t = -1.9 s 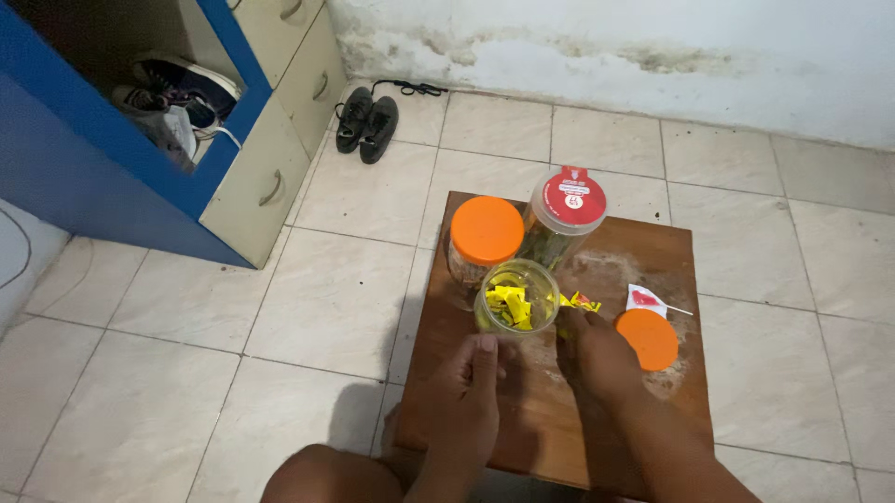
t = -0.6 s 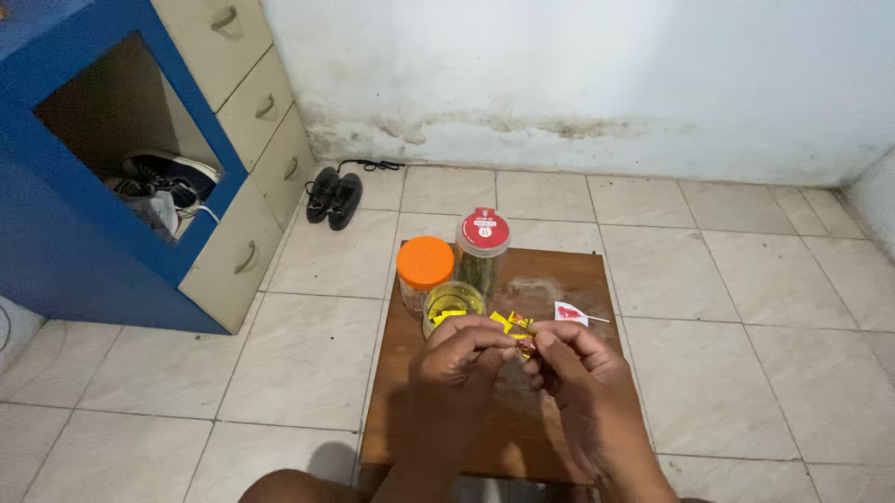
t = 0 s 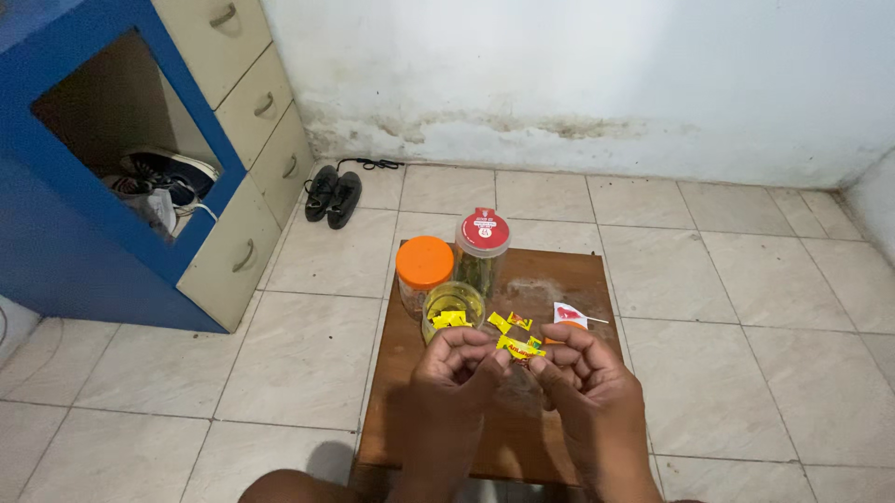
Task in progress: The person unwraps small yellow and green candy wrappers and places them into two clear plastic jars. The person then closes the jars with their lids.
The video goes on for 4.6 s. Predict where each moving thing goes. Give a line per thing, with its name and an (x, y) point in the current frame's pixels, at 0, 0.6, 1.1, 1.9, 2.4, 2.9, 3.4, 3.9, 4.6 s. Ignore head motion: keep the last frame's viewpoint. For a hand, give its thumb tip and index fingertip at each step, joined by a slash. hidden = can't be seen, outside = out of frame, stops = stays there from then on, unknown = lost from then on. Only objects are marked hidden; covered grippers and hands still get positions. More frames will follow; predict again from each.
yellow wrapped candy: (520, 348) (515, 351) (511, 333) hidden hidden hidden hidden hidden hidden
yellow wrapped candy: hidden hidden hidden (532, 346) (527, 357) (524, 325) (530, 337) (527, 340) (513, 336)
left hand: (500, 355)/(488, 342) (496, 336)/(493, 329) (496, 340)/(485, 328) (444, 349)/(452, 336) (473, 376)/(481, 371) (493, 341)/(499, 331) (517, 328)/(520, 330) (513, 332)/(522, 340) (504, 346)/(496, 317)
right hand: (537, 361)/(544, 331) (534, 345)/(526, 329) (516, 341)/(519, 346) (535, 348)/(534, 338) (526, 361)/(533, 359) (535, 332)/(530, 334) (533, 342)/(528, 346) (537, 340)/(541, 340) (543, 349)/(532, 321)

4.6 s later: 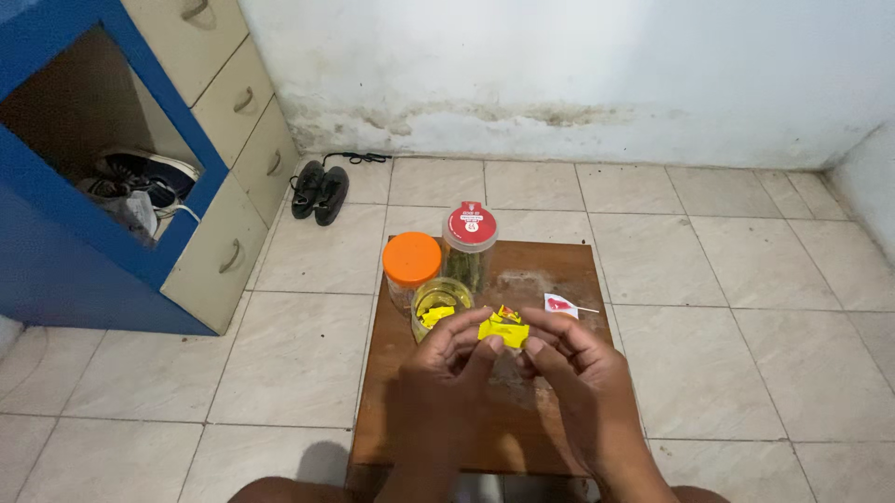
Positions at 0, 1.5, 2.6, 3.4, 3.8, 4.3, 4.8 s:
yellow wrapped candy: (508, 314) (508, 314) (507, 310) (514, 308) (514, 319) (520, 343) (532, 349)
left hand: (495, 342)/(486, 313) (497, 347)/(493, 328) (391, 310)/(423, 305) (457, 340)/(471, 335) (506, 330)/(507, 324) (504, 339)/(507, 351) (528, 364)/(530, 367)
right hand: (534, 345)/(523, 316) (520, 352)/(513, 347) (513, 316)/(512, 298) (524, 314)/(523, 315) (534, 328)/(532, 328) (535, 347)/(524, 355) (554, 347)/(544, 364)

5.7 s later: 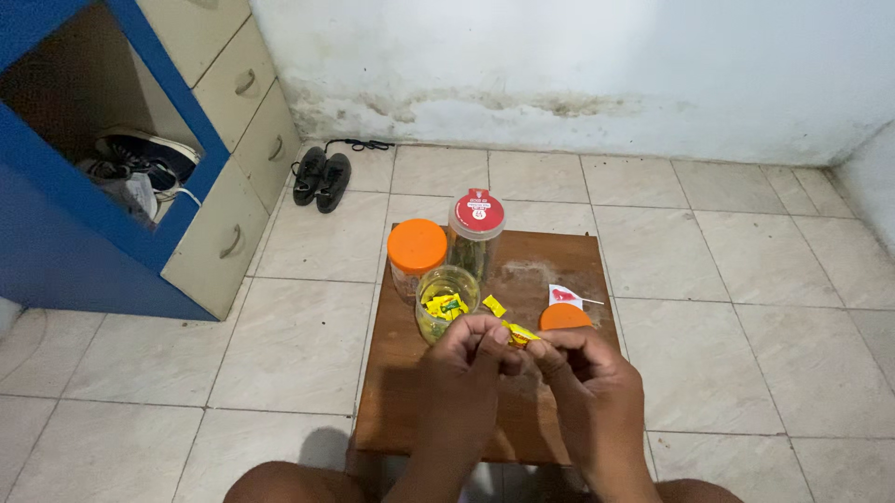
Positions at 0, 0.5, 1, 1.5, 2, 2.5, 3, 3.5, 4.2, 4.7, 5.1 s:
yellow wrapped candy: (519, 334) (517, 328) (503, 330) (474, 293) hidden hidden hidden hidden hidden hidden hidden
yellow wrapped candy: (494, 306) (494, 306) (494, 306) (496, 305) (498, 305) (500, 304) (503, 323) (520, 319) (552, 333) stops
left hand: (503, 323)/(511, 329) (505, 333)/(502, 316) (495, 330)/(498, 322) (418, 289)/(436, 280) (412, 300)/(441, 298) (415, 321)/(441, 322) (480, 316)/(495, 330) (504, 324)/(507, 324) (526, 331)/(529, 323) (519, 315)/(525, 325) (526, 340)/(517, 313)
right hand: (537, 348)/(536, 342) (544, 350)/(537, 331) (518, 345)/(516, 344) (495, 300)/(502, 297) (500, 307)/(502, 293) (505, 313)/(509, 304) (507, 336)/(506, 326) (535, 337)/(529, 319) (549, 343)/(543, 328) (552, 340)/(547, 323) (558, 337)/(550, 329)

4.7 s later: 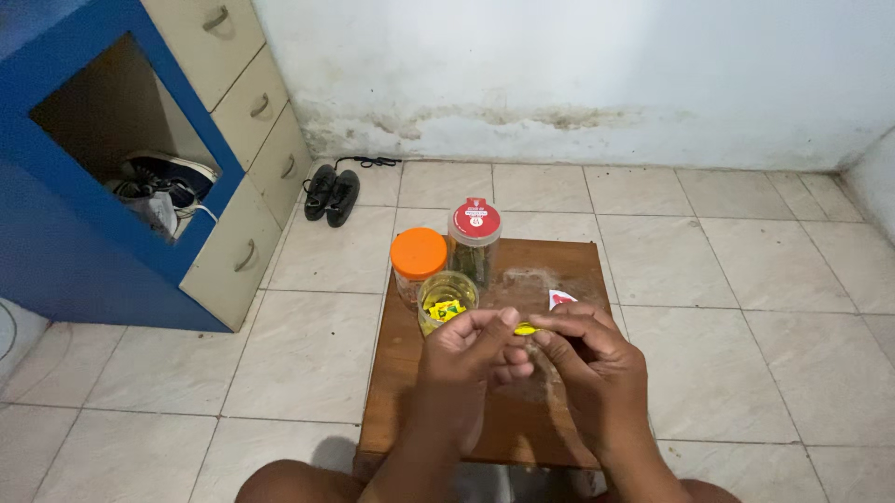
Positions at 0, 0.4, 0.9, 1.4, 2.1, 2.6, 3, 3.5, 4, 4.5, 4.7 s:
yellow wrapped candy: (524, 330) (531, 331) (503, 344) (455, 290) hidden hidden hidden hidden hidden hidden hidden
clear jar of yellow candies: (446, 303) (446, 303) (446, 303) (446, 303) (451, 313) (453, 309) (448, 325) (457, 311) (470, 295) (486, 299) (491, 306)
orange jar lid: (565, 322) (565, 322) (565, 322) (565, 322) (556, 321) (505, 291) (453, 291) (473, 274) (522, 242) (549, 249) (555, 253)
left hand: (506, 314)/(513, 324) (514, 338)/(507, 314) (499, 339)/(496, 340) (418, 310)/(421, 305) (435, 358)/(424, 316) (449, 350)/(422, 302) (444, 357)/(431, 309) (406, 320)/(422, 316) (426, 314)/(442, 290) (434, 311)/(459, 306) (443, 315)/(463, 301)
right hand: (538, 338)/(534, 322) (545, 335)/(538, 329) (518, 344)/(516, 349) (472, 289)/(473, 279) (539, 340)/(570, 320) (515, 284)/(515, 268) (440, 319)/(460, 262) (460, 310)/(485, 249) (509, 274)/(528, 210) (553, 311)/(521, 202) (544, 306)/(528, 220)

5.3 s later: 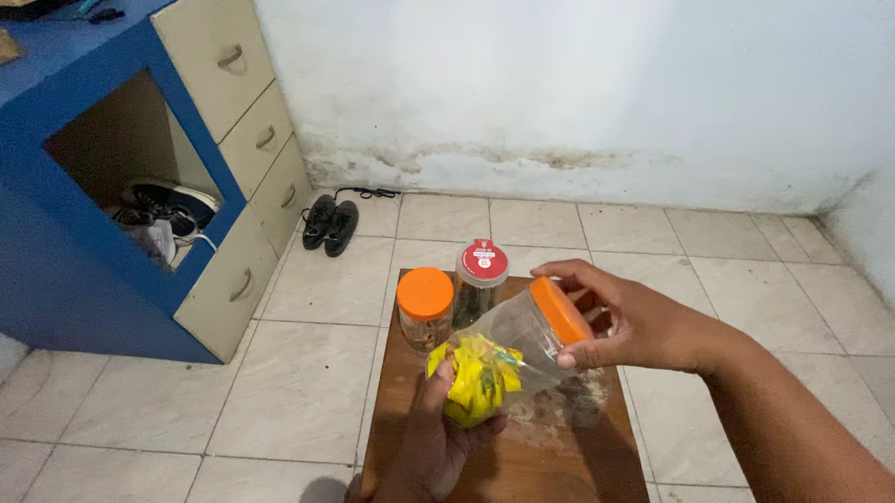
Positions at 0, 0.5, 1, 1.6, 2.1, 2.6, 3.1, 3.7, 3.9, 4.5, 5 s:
clear jar of yellow candies: (498, 359) (497, 357) (487, 342) (478, 346) (455, 326) (420, 263) stops
orange jar lid: (562, 313) (556, 312) (545, 301) (536, 303) (498, 278) (420, 227) stops
left hand: (442, 365)/(465, 350) (447, 365)/(468, 347) (437, 354)/(456, 338) (426, 356)/(453, 343) (406, 348)/(429, 332) (429, 329)/(375, 282) (443, 310)/(412, 273) (442, 303)/(414, 265) (440, 302)/(419, 264) (437, 316)/(396, 254) (410, 399)/(402, 385)
right hand: (544, 364)/(535, 272) (542, 364)/(531, 277) (566, 362)/(527, 241) (519, 345)/(512, 266) (488, 314)/(478, 240) (425, 269)/(420, 190) (417, 271)/(416, 197) (413, 270)/(412, 192) (411, 268)/(412, 189) (467, 241)/(492, 193) (474, 294)/(504, 242)

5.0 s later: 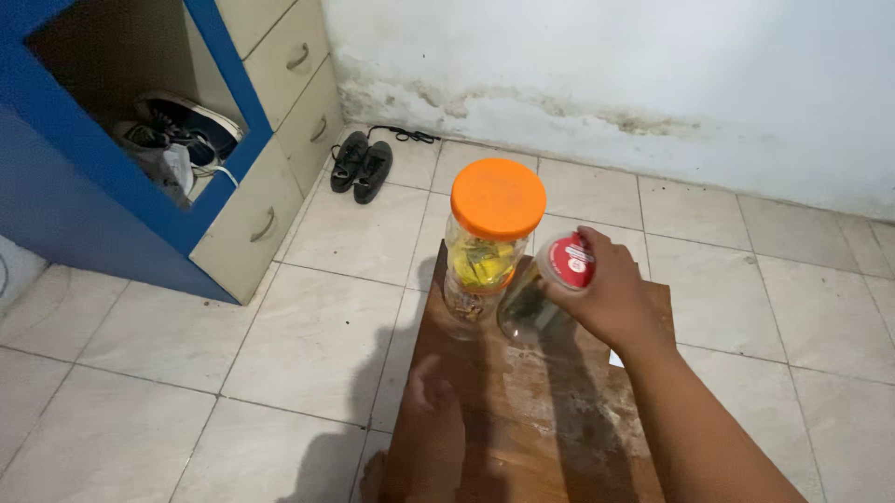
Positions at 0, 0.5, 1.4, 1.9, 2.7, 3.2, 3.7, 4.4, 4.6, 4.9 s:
clear jar of green snack packets: (540, 296) (519, 356) (513, 379) (513, 377) (513, 348) (515, 346) (527, 365) (506, 360) stops
red-labelled jar lid: (569, 261) (606, 311) (601, 351) (597, 345) (614, 333) (627, 336) (629, 360) (592, 402) (587, 405) (597, 409)
left hand: (442, 389)/(432, 368) (441, 370)/(468, 354) (420, 366)/(462, 376) (418, 369)/(464, 373) (416, 356)/(451, 349) (415, 340)/(458, 337) (418, 342)/(458, 340) (405, 355)/(444, 354) stops
right hand: (538, 285)/(583, 225) (602, 297)/(594, 305) (584, 363)/(583, 309) (594, 368)/(583, 301) (608, 387)/(593, 248) (612, 389)/(602, 248) (625, 418)/(573, 291) (565, 406)/(597, 383) (561, 416)/(595, 375) (610, 376)/(614, 357)

